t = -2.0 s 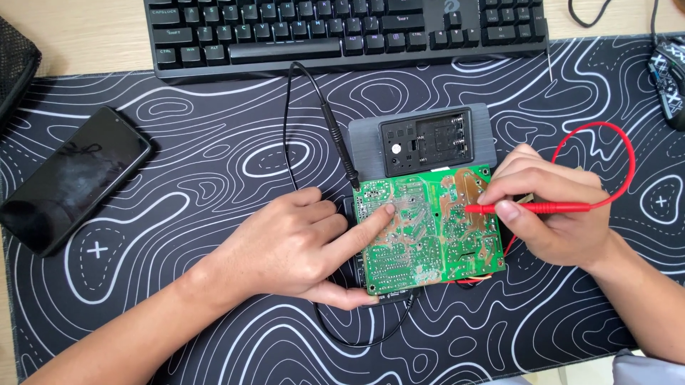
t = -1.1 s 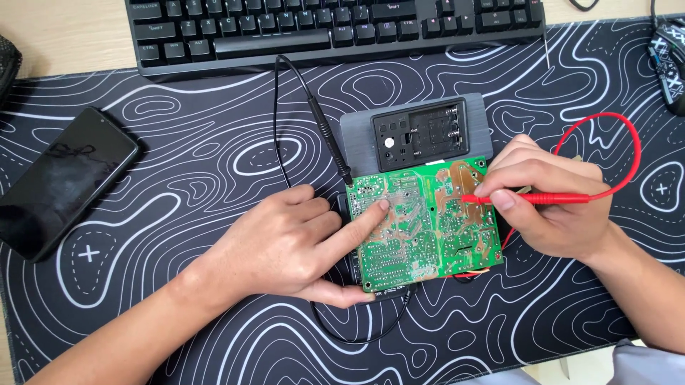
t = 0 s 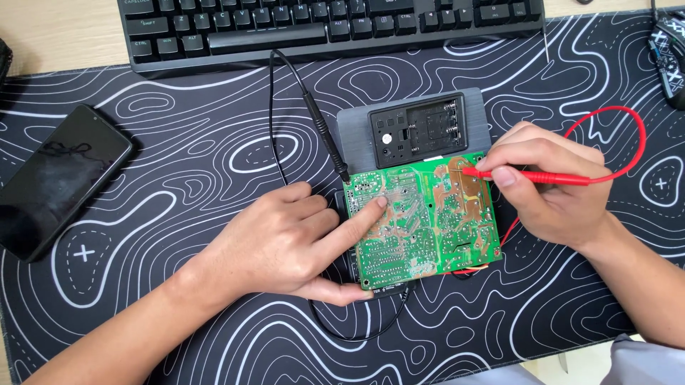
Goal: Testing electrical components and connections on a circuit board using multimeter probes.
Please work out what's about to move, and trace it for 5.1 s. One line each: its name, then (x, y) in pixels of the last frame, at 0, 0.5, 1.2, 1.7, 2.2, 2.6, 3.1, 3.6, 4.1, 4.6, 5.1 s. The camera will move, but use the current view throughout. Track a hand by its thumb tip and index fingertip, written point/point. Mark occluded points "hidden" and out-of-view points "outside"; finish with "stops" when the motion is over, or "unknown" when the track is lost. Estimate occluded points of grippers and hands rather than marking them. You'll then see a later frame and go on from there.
red multimeter probe: (527, 176) (515, 185) (520, 200) (526, 196) (528, 190) (531, 174) (515, 181) (520, 192) (524, 196) (532, 187) (530, 175)
right hand: (498, 167)/(484, 165) (487, 178)/(472, 174) (490, 195)/(476, 194) (496, 188)/(481, 189) (499, 181)/(481, 183) (502, 161)/(488, 163) (488, 172)/(474, 168) (491, 182)/(475, 183) (494, 188)/(479, 189) (503, 175)/(488, 181) (502, 163)/(487, 166)

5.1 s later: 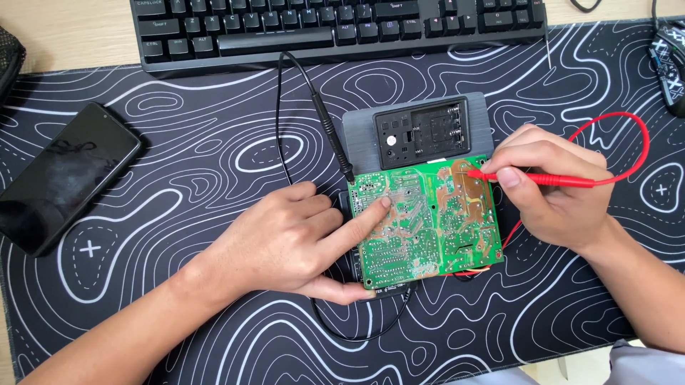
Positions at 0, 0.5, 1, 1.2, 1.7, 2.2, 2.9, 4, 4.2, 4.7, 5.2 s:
red multimeter probe: (532, 179) (518, 184) (522, 193) (523, 197) (524, 200) (525, 201) (519, 199) (524, 181) (519, 186) (522, 196) (529, 197)
right hand: (505, 166)/(489, 169) (492, 175)/(478, 172) (494, 184)/(478, 185) (493, 190)/(479, 191) (494, 193)/(480, 194) (494, 194)/(479, 195) (490, 191)/(476, 190) (497, 172)/(482, 170) (493, 176)/(478, 174) (494, 187)/(478, 186) (499, 187)/(483, 188)

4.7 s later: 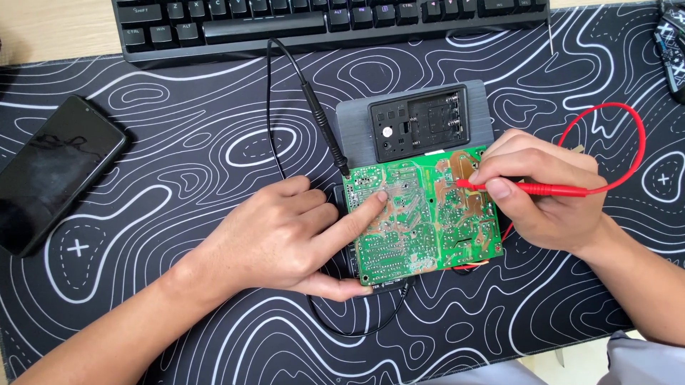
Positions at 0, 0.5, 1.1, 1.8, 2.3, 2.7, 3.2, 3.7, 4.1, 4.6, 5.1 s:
red multimeter probe: (522, 188) (529, 190) (533, 193) (528, 203) (524, 210) (530, 195) (534, 196) (524, 206) (539, 185) (531, 193) (534, 189)
right hand: (493, 180)/(477, 179) (499, 180)/(482, 181) (502, 184)/(485, 185) (497, 197)/(479, 199) (491, 207)/(472, 210) (500, 189)/(482, 195) (502, 189)/(484, 197) (491, 201)/(476, 205) (509, 178)/(488, 185) (499, 187)/(482, 191) (503, 181)/(485, 187)

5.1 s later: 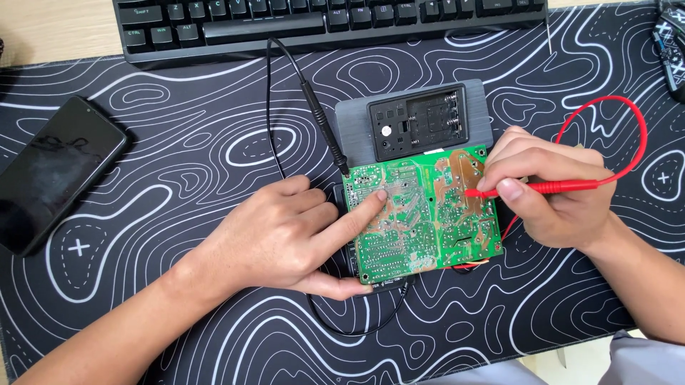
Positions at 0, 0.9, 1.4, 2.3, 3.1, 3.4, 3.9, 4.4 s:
red multimeter probe: (532, 188) (532, 179) (533, 176) (533, 177) (531, 178) (518, 180) (504, 189) (502, 196)
right hand: (502, 180)/(483, 187) (501, 171)/(484, 180) (504, 168)/(486, 177) (503, 171)/(485, 178) (501, 172)/(487, 179) (486, 180)/(475, 176) (470, 207)/(465, 186) (468, 211)/(460, 194)

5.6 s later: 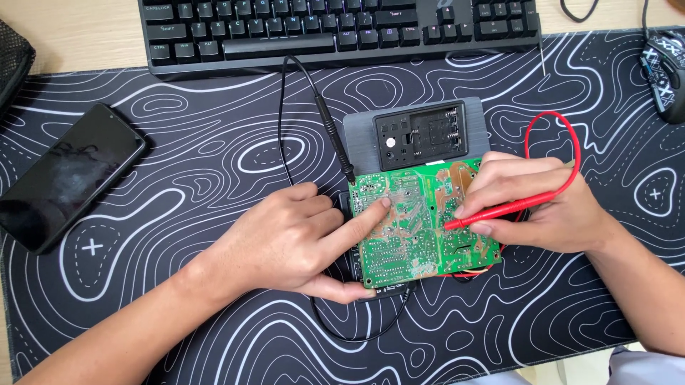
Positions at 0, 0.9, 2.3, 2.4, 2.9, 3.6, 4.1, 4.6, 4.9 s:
red multimeter probe: (501, 211) (494, 237) (351, 244) (352, 243) (354, 240) (357, 238) (359, 246) (362, 251) (361, 260)
black patterned computer mouse: (665, 77) (665, 77) (668, 71) (668, 73) (676, 74) (674, 71) (681, 64) (681, 81) (678, 78)
left hand: (377, 292)/(383, 203) (393, 295)/(389, 206) (359, 248)/(362, 241) (360, 248)/(361, 243) (363, 246)/(367, 235) (368, 245)/(369, 232) (373, 250)/(370, 236) (375, 254)/(374, 242) (374, 263)/(373, 252)
right hand: (472, 231)/(461, 218) (460, 241)/(451, 233) (651, 82)/(669, 46) (654, 85)/(671, 49) (660, 87)/(678, 50) (652, 84)/(678, 40) (592, 102)/(594, 89) (661, 95)/(675, 53) (658, 91)/(674, 50)

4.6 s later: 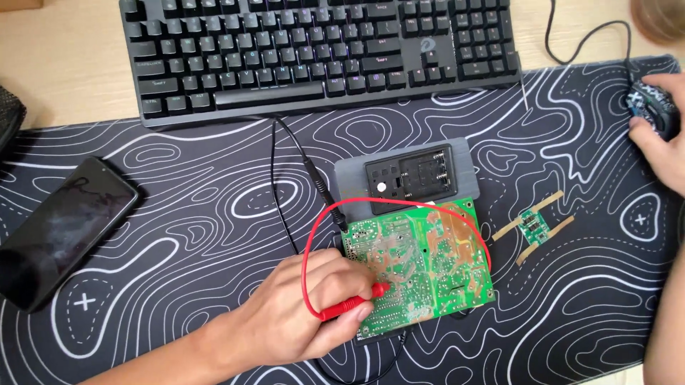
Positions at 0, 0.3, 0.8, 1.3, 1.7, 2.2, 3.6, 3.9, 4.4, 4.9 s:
red multimeter probe: (354, 303) (354, 312) (355, 317) (364, 328) (357, 323) (353, 316) (349, 321) (349, 320) (351, 317) (348, 313)
black patterned computer mouse: (653, 109) (649, 107) (630, 102) (628, 103) (627, 102) (622, 102) (627, 100) (628, 100) (623, 101) (633, 101)
left hand: (367, 305)/(366, 293) (367, 317)/(366, 303) (368, 325)/(365, 310) (377, 332)/(371, 315) (369, 329)/(365, 314) (365, 323)/(361, 309) (361, 327)/(357, 313) (362, 326)/(357, 311) stops
right hand: (635, 121)/(645, 83) (632, 118)/(644, 82) (617, 111)/(628, 74) (614, 113)/(623, 76) (613, 112)/(623, 74) (608, 114)/(619, 74) (615, 110)/(627, 68) (615, 109)/(622, 71) (610, 111)/(620, 70) (617, 115)/(638, 77)

